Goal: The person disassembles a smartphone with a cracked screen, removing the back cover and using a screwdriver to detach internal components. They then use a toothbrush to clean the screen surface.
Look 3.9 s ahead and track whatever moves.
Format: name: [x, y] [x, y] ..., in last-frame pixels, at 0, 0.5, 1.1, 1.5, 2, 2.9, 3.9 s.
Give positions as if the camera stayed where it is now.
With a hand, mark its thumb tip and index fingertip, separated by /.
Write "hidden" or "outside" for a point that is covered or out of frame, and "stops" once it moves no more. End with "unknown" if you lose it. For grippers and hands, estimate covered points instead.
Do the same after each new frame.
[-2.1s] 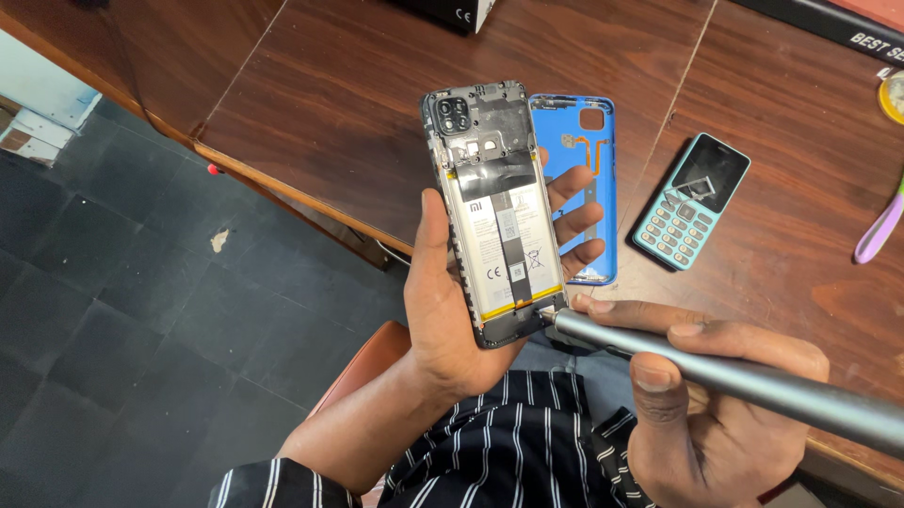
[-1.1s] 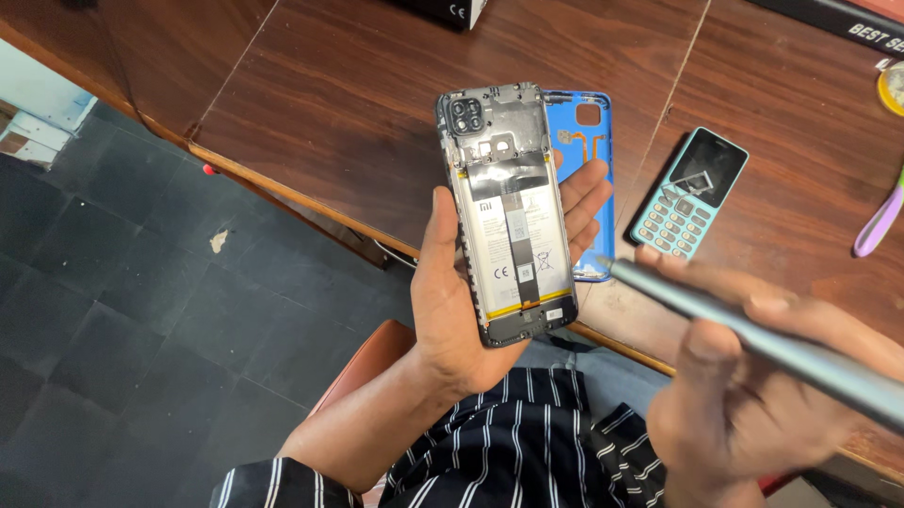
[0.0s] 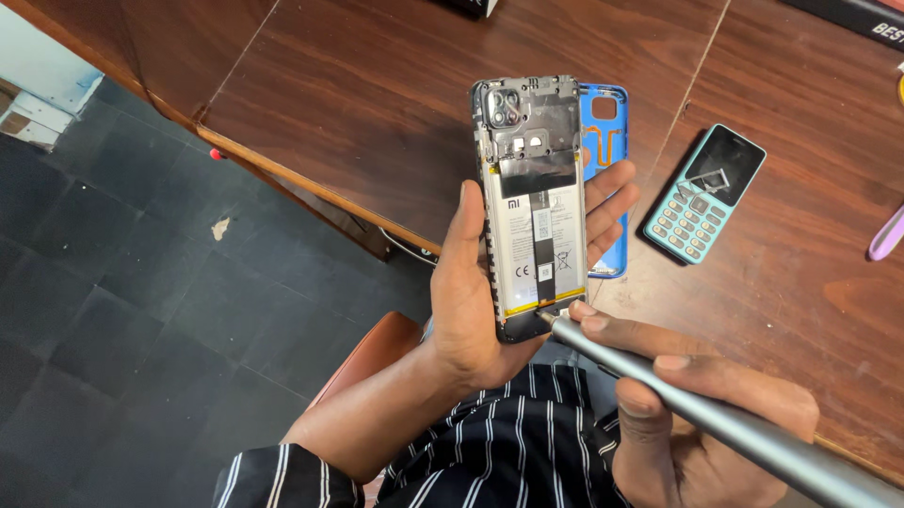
silver pen-style screwdriver: [713, 418] [719, 420] [735, 415] [768, 311] [716, 430] [680, 434] [686, 436]
right hand: [638, 386]/[702, 357] [652, 391]/[714, 371] [707, 381]/[711, 360] [696, 309]/[745, 301] [682, 425]/[722, 399] [636, 416]/[692, 384] [657, 410]/[714, 384]

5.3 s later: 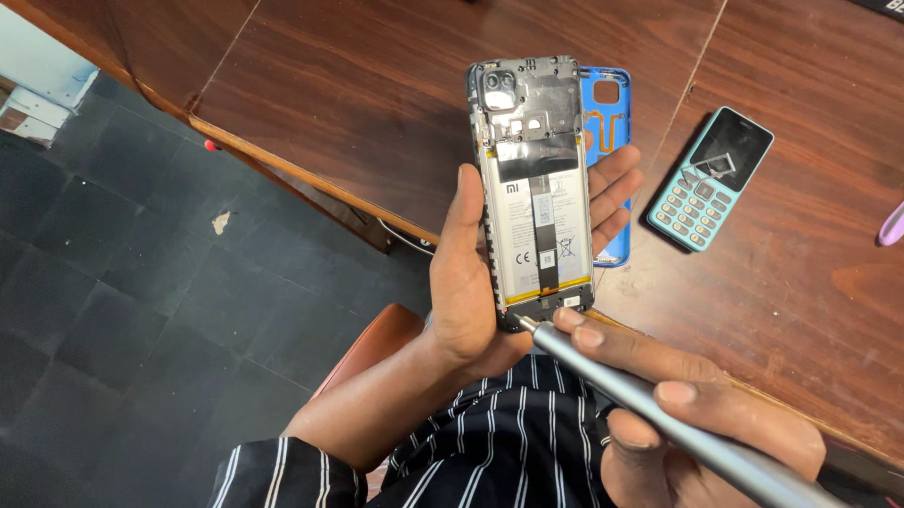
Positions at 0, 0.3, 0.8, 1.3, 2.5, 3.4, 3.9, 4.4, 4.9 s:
opened smartphone with cracked screen: [534, 195] [538, 193] [539, 194] hidden [533, 199] [534, 205] [542, 205] [568, 220] [551, 216]
silver pen-style screwdriver: [671, 423] [667, 424] [634, 429] [652, 426] [779, 295] [804, 228] [810, 235] stops
small black speaker module: [547, 309] [547, 309] [548, 312] hidden [548, 316] [550, 332] [552, 337] [553, 350] [551, 372]
black motherboard cover with camera window: [527, 113] [532, 112] [535, 114] hidden [526, 117] [530, 119] [539, 123] [576, 143] [550, 134]
left hand: [451, 160]/[592, 134] [456, 164]/[601, 138] [459, 180]/[592, 148] unknown
right hand: [634, 422]/[677, 379] [624, 419]/[675, 373] [624, 421]/[657, 384] [640, 437]/[686, 396] [714, 304]/[762, 300] [805, 242]/[840, 242] [567, 351]/[620, 316] [561, 362]/[618, 332] [599, 372]/[617, 353]

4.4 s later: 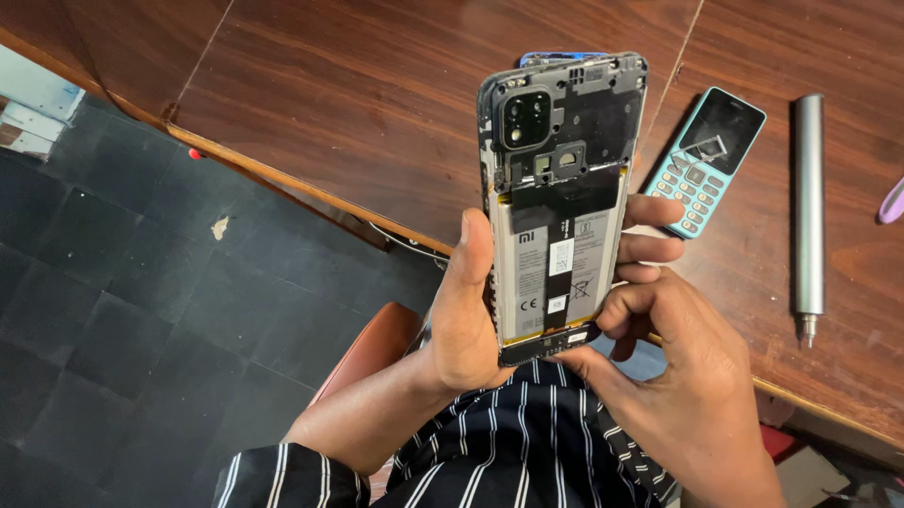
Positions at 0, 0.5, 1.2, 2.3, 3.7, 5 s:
opened smartphone with cracked screen: [557, 212] [540, 208] [539, 210] [539, 218] [550, 236] [549, 245]
small black speaker module: [548, 344] [549, 366] [751, 237] [729, 252] stops
black motherboard cover with camera window: [561, 133] [535, 124] [529, 122] [527, 131] [549, 147] [549, 155]
left hand: [456, 206]/[634, 175] [444, 191]/[607, 173] [439, 178]/[594, 177] [447, 187]/[598, 177] [447, 221]/[608, 219] [438, 204]/[614, 233]
right hand: [559, 355]/[616, 323] [598, 364]/[615, 344] [780, 299]/[786, 283] [598, 330]/[595, 317] [585, 336]/[590, 329] [589, 344]/[609, 330]

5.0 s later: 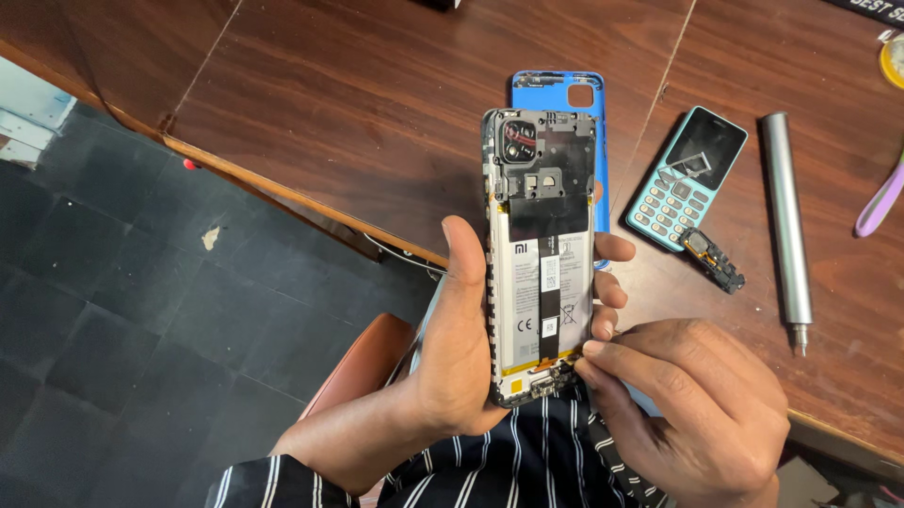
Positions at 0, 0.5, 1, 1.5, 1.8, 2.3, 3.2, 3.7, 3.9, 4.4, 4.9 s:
opened smartphone with cracked screen: [541, 257] [553, 273] [586, 328] [590, 334] [572, 317] [572, 318] [600, 328] [598, 326] [603, 328] [590, 332] [597, 326]
black motherboard cover with camera window: [541, 169] [562, 183] [630, 245] [675, 231] [700, 219] [653, 211] [570, 196] stops
left hand: [433, 216]/[604, 245] [467, 216]/[625, 247] [520, 264]/[641, 323] [530, 260]/[659, 319] [493, 250]/[647, 282] [476, 266]/[641, 297] [547, 336]/[631, 331] [542, 323]/[625, 341] [552, 338]/[630, 319] [524, 320]/[622, 361] [542, 338]/[626, 345]
right hand: [581, 355]/[601, 341] [612, 346]/[648, 317] [634, 291]/[663, 271] [726, 259]/[744, 267] [739, 198]/[737, 213] [668, 236]/[691, 212] [651, 318]/[731, 301] [649, 318]/[747, 311] [637, 329]/[718, 321] [659, 339]/[774, 344] [612, 340]/[702, 324]

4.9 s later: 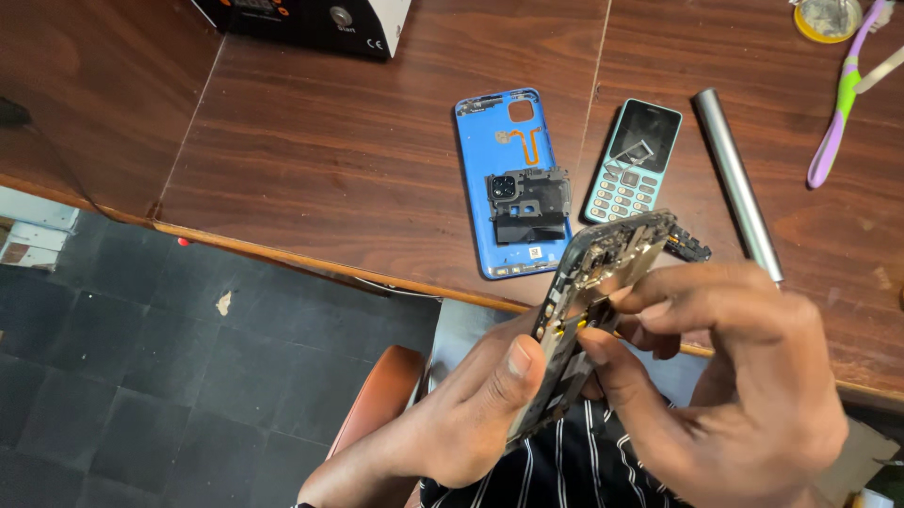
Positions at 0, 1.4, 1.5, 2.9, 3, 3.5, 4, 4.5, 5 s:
opened smartphone with cracked screen: [579, 322] [501, 251] [503, 252] [506, 256] [501, 254] [588, 232] [627, 299] [644, 341] [658, 466]
left hand: [519, 343]/[617, 334] [394, 226]/[546, 214] [396, 228]/[545, 212] [398, 244]/[554, 213] [409, 249]/[545, 207] [529, 294]/[515, 186] [507, 228]/[643, 189] [532, 242]/[699, 245] [576, 380]/[648, 384]
right hand: [600, 333]/[676, 301] [798, 413]/[814, 376] [789, 400]/[810, 369] [565, 393]/[614, 349] [519, 426]/[559, 373] [625, 341]/[647, 295] [674, 383]/[661, 338] [742, 385]/[729, 340] [734, 416]/[736, 379]

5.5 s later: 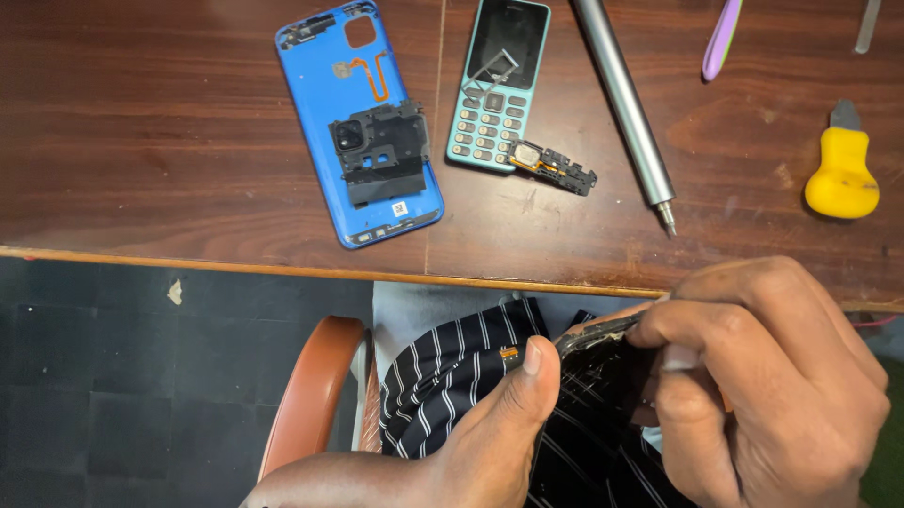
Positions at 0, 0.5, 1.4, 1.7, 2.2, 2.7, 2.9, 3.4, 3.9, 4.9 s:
opened smartphone with cracked screen: [605, 395] [607, 400] [605, 399] [607, 405] [606, 411] [614, 404] [619, 397] [637, 382] stops
left hand: [545, 345]/[632, 329] [550, 349]/[634, 342] [538, 348]/[614, 343] [544, 349]/[619, 352] [538, 358]/[602, 354] [555, 356]/[662, 361] [561, 359]/[668, 345] [578, 362]/[676, 356] [572, 367]/[679, 351] [581, 368]/[671, 346]
right hand: [679, 352]/[663, 321] [692, 349]/[669, 331] [687, 352]/[666, 324] [696, 354]/[669, 330] [697, 357]/[671, 345] [699, 364]/[673, 345] [708, 368]/[679, 358] [729, 352]/[699, 364] [737, 361]/[693, 370] [729, 364]/[705, 353]

